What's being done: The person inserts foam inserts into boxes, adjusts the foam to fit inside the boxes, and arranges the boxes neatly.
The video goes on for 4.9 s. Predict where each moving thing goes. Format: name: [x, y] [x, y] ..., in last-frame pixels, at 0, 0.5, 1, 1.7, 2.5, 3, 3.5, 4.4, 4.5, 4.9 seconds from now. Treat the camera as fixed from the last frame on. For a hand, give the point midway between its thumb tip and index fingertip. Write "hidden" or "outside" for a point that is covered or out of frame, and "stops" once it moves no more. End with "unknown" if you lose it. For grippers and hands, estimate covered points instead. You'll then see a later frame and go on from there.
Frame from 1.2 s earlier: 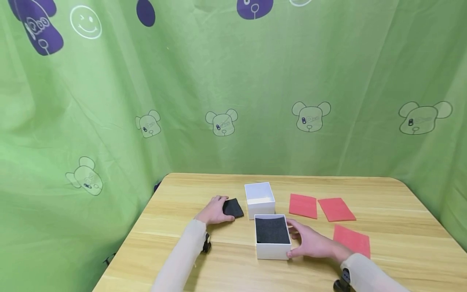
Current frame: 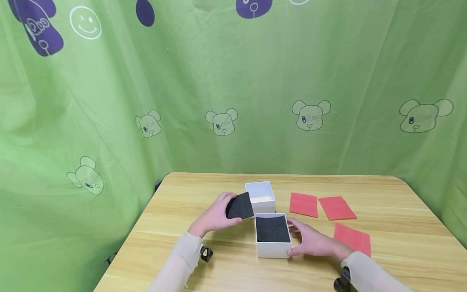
black foam insert: [239, 206] [252, 211] [266, 223] [273, 228] stops
left hand: [251, 206] [263, 211] [277, 220] [284, 226] [286, 226] [288, 225] [289, 226] [293, 228] stops

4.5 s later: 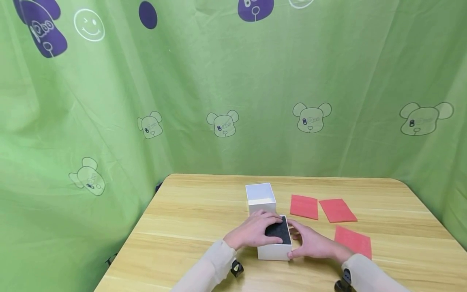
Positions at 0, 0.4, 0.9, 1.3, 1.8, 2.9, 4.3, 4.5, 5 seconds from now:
left hand: [294, 229] [294, 229] [292, 230] [285, 230] [282, 230] [277, 231] [260, 194] stops
right hand: [295, 234] [295, 234] [295, 234] [295, 234] [295, 235] [295, 234] [311, 233] [321, 232] [348, 239]

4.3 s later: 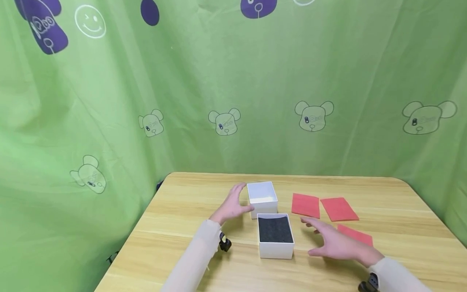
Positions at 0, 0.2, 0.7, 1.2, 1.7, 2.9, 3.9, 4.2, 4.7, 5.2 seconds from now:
red foam insert: [357, 236] [357, 236] [357, 236] [353, 243] [351, 241] [338, 226] [309, 198] [300, 192] [277, 189] [265, 189]
right hand: [313, 232] [323, 231] [351, 238] [362, 241] [362, 242] [348, 226] [322, 196] [312, 191] [292, 187] [280, 187]

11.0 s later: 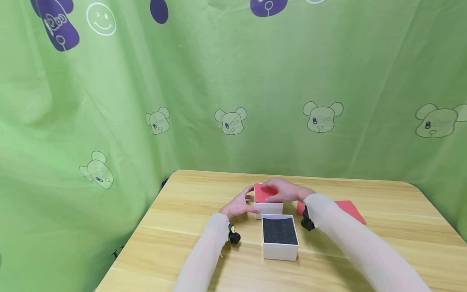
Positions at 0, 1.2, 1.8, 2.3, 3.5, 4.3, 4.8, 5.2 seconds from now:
red foam insert: [350, 210] [350, 210] [350, 210] [350, 210] [340, 211] [341, 212] [335, 202] [314, 195]
right hand: [274, 193] [272, 197] [293, 188] [330, 198] [346, 211] [348, 212] [341, 200] [320, 194]

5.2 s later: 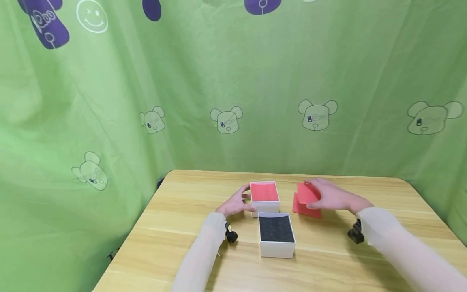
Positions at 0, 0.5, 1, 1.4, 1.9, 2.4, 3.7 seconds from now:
red foam insert: [309, 193] [288, 190] [272, 189] [267, 189] [265, 191] stops
right hand: [315, 192] [295, 189] [278, 188] [275, 189] [272, 189] [270, 193] [269, 192]

